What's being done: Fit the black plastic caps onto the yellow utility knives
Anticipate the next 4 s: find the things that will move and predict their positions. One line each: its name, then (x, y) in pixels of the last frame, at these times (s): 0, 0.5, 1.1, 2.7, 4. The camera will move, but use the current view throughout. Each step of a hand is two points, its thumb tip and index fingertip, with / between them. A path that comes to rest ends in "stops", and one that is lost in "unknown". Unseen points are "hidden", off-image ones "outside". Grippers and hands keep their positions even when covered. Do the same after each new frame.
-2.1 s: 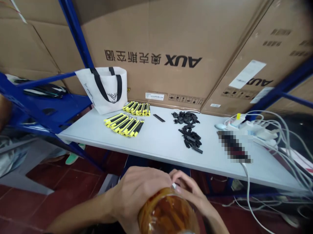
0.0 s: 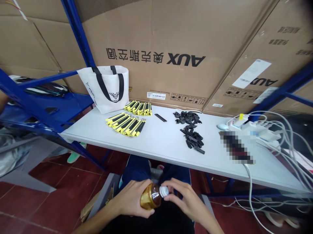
plastic bottle of amber tea: (151, 197) (151, 193) (150, 195) (87, 111) (86, 112)
white bottle cap: (164, 191) (163, 187) (163, 190) (79, 96) (78, 96)
left hand: (151, 215)/(150, 194) (151, 209)/(150, 192) (151, 212)/(149, 192) (97, 112)/(77, 105) (161, 143)/(162, 136)
right hand: (164, 197)/(161, 189) (164, 194)/(160, 184) (165, 195)/(159, 184) (179, 188)/(177, 173) (165, 143)/(163, 136)

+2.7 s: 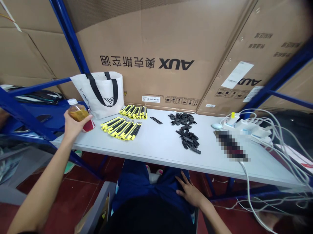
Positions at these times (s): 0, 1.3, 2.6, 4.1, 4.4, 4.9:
yellow and black utility knife: hidden hidden (152, 139) (156, 144) (151, 143) (155, 144)
left hand: (90, 118)/(70, 112) (157, 145)/(158, 139) (160, 150)/(161, 138) (151, 147)/(150, 140) (146, 146)/(144, 141) (152, 146)/(152, 136)
right hand: (178, 192)/(176, 177) (161, 145)/(158, 138) (169, 143)/(162, 134) (160, 148)/(157, 142) (159, 148)/(158, 135) (161, 147)/(160, 136)

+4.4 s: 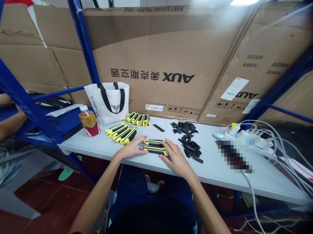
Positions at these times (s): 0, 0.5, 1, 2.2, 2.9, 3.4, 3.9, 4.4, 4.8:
left hand: (149, 152)/(147, 147) (155, 153)/(155, 143) (154, 151)/(151, 137) (144, 141)/(145, 139) (141, 143)/(147, 137) stops
right hand: (161, 155)/(161, 143) (164, 154)/(163, 144) (167, 153)/(165, 142) (174, 151)/(168, 144) stops

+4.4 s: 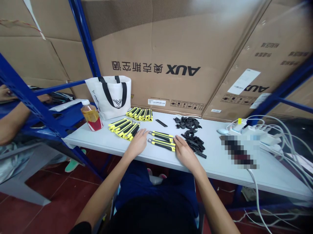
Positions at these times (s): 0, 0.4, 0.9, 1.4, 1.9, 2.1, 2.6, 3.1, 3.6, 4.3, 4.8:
dark knife blade: hidden hidden hidden hidden hidden hidden hidden hidden hidden (166, 120) (169, 136)
left hand: (144, 138)/(149, 132) (144, 137)/(149, 132) (144, 137)/(150, 133) (144, 138)/(150, 133) (146, 128)/(152, 124) (156, 123)/(165, 121) (160, 123)/(162, 123) (162, 124)/(161, 124) (163, 125)/(160, 124) (164, 121)/(163, 122) (167, 141)/(165, 140)
right hand: (177, 146)/(173, 138) (177, 146)/(172, 138) (177, 144)/(174, 137) (176, 144)/(174, 137) (176, 144)/(173, 138) (176, 144)/(173, 138) (176, 144)/(173, 138) (176, 144)/(173, 138) (176, 144)/(173, 138) (176, 145)/(173, 138) (170, 146)/(172, 135)

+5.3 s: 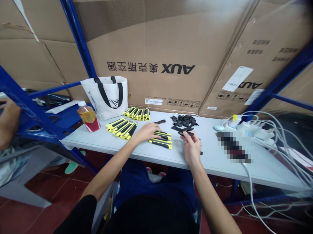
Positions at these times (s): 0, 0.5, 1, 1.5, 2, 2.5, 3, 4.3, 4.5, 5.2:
yellow and black utility knife: (160, 133) (155, 134) (155, 132) (154, 132) (156, 134) (155, 131) (157, 132) (160, 133) stops
dark knife blade: (179, 130) (173, 133) (174, 133) (172, 134) (172, 136) (167, 130) (167, 133) hidden hidden hidden
left hand: (162, 138)/(162, 134) (155, 139)/(154, 131) (154, 138)/(153, 129) (155, 138)/(154, 129) (156, 139)/(156, 131) (154, 136)/(154, 128) (156, 136)/(158, 130) (157, 144)/(157, 140) (157, 145)/(157, 139) (160, 122)/(162, 120)
right hand: (184, 132)/(185, 133) (178, 134)/(178, 135) (178, 134)/(178, 133) (178, 135)/(177, 135) (172, 137)/(172, 137) (179, 134)/(181, 133) (175, 136)/(174, 133) (176, 143)/(173, 143) stops

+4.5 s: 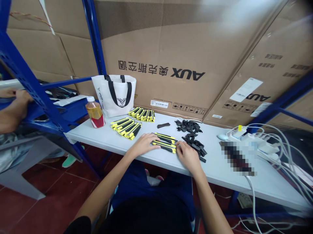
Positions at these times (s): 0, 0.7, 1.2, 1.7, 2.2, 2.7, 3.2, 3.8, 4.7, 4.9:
dark knife blade: hidden hidden hidden hidden (169, 119) (175, 140) (184, 138) (181, 140) hidden hidden
left hand: (160, 148)/(161, 142) (166, 125)/(168, 124) (165, 126)/(163, 126) (166, 126)/(164, 125) (168, 122)/(166, 123) (172, 146)/(170, 138) (161, 144)/(161, 137) (160, 141)/(161, 135) (160, 139)/(162, 129) (116, 112)/(96, 101)
right hand: (178, 147)/(176, 147) (178, 147)/(176, 147) (178, 147)/(176, 146) (178, 147)/(176, 146) (179, 145)/(177, 144) (182, 142)/(182, 143) (194, 140)/(193, 142) (191, 141)/(190, 142) (182, 141)/(181, 141) (182, 141)/(181, 141)

